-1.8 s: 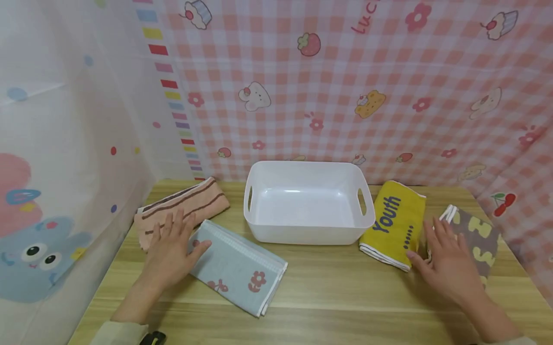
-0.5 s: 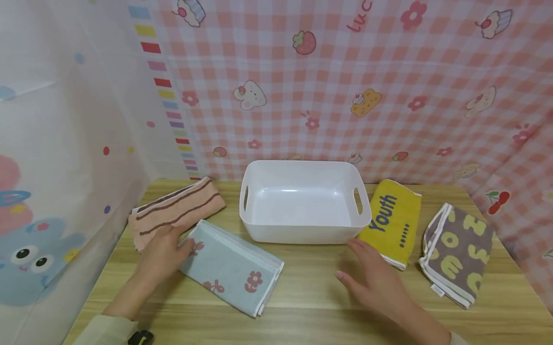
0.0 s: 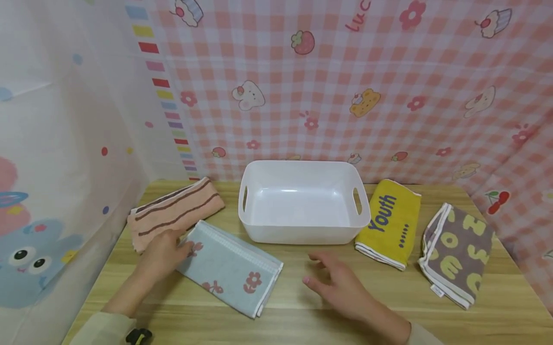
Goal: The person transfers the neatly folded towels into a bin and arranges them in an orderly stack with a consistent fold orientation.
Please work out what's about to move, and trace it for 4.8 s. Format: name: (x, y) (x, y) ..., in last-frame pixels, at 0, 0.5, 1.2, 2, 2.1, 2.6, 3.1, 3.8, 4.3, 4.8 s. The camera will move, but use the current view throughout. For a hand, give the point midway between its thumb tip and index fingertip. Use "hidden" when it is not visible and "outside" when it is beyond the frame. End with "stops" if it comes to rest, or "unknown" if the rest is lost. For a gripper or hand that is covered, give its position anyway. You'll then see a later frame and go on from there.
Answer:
light blue towel with pink flowers: (231, 267) (231, 267) (229, 268) (233, 273) (236, 273) (247, 279) (263, 284) (280, 290) (293, 291) (298, 291)
left hand: (194, 237) (190, 244) (190, 244) (197, 250) (198, 252) (203, 259) (222, 271) (236, 281) (247, 285) (253, 284)
right hand: (302, 261) (283, 267) (274, 274) (268, 279) (272, 278) (288, 279) (307, 281) (324, 282) (335, 279) (341, 279)

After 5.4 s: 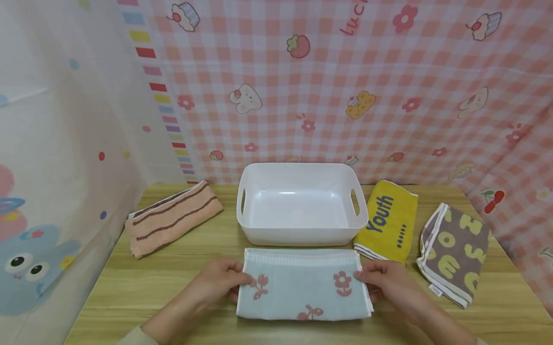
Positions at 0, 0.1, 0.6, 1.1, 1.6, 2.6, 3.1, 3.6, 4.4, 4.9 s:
light blue towel with pink flowers: (303, 285) (304, 283) (309, 269) (308, 245) (303, 214) (300, 194) (299, 196) (293, 214) stops
left hand: (254, 277) (254, 274) (254, 261) (254, 237) (252, 206) (256, 190) (257, 190) (252, 187) (241, 182) (235, 186)
right hand: (350, 272) (352, 269) (362, 253) (361, 226) (352, 200) (341, 181) (338, 182) (342, 184) (357, 179) (380, 192)

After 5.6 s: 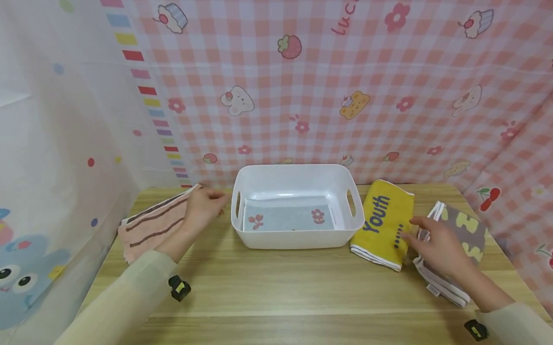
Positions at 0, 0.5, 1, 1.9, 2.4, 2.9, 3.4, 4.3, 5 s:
gray towel with yellow letters: (458, 240) (458, 240) (455, 246) (451, 255) (450, 275) (444, 282) (433, 289) (433, 294) (420, 303)
right hand: (398, 225) (418, 257) (422, 267) (417, 281) (403, 295) (397, 287) (442, 244) (461, 260) (451, 277)

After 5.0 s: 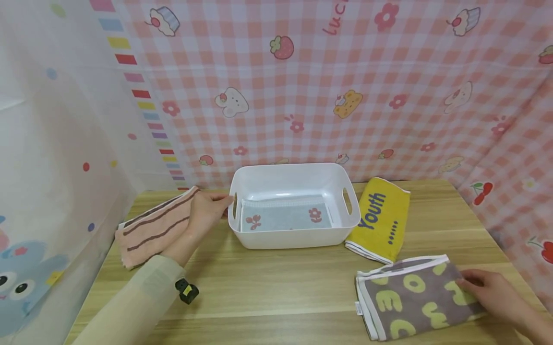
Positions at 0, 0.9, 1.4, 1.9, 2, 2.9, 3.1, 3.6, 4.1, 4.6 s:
gray towel with yellow letters: (415, 297) (380, 302) (359, 302) (338, 302) (335, 301) (319, 300) (316, 299) (314, 298) (310, 298) (308, 299)
left hand: (233, 196) (233, 196) (233, 196) (229, 195) (228, 195) (231, 227) (237, 238) (252, 263) (253, 274) (257, 279)
right hand: (447, 272) (415, 283) (396, 286) (378, 285) (375, 284) (358, 283) (356, 281) (352, 280) (349, 280) (346, 280)

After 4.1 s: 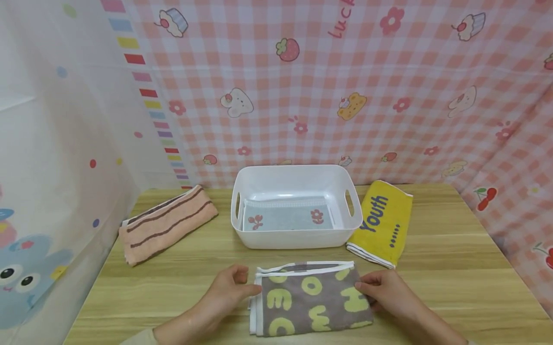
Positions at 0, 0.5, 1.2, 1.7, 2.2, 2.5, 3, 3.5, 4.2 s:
gray towel with yellow letters: (310, 299) (308, 299) (309, 300) (309, 302) (308, 296) (309, 292) (309, 271) (305, 237) (298, 201)
left hand: (255, 273) (259, 278) (267, 290) (267, 294) (263, 282) (260, 277) (257, 252) (250, 222) (248, 190)
right hand: (350, 282) (347, 282) (346, 280) (345, 283) (351, 283) (356, 278) (360, 258) (356, 225) (345, 193)

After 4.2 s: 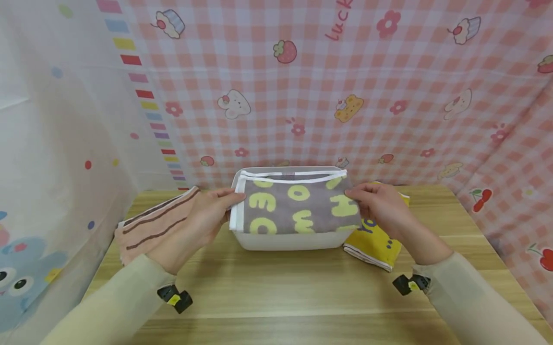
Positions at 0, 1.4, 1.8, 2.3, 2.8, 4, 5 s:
gray towel with yellow letters: (296, 202) (292, 203) (292, 203) (299, 215) stops
yellow Youth towel: (375, 240) (375, 240) (375, 240) (375, 240) (375, 240) (375, 240) (379, 222)
left hand: (245, 192) (252, 191) (253, 190) (250, 190) (237, 183) (227, 194) (233, 197)
right hand: (342, 194) (327, 190) (326, 191) (329, 192) (342, 185) (360, 237) (373, 256)

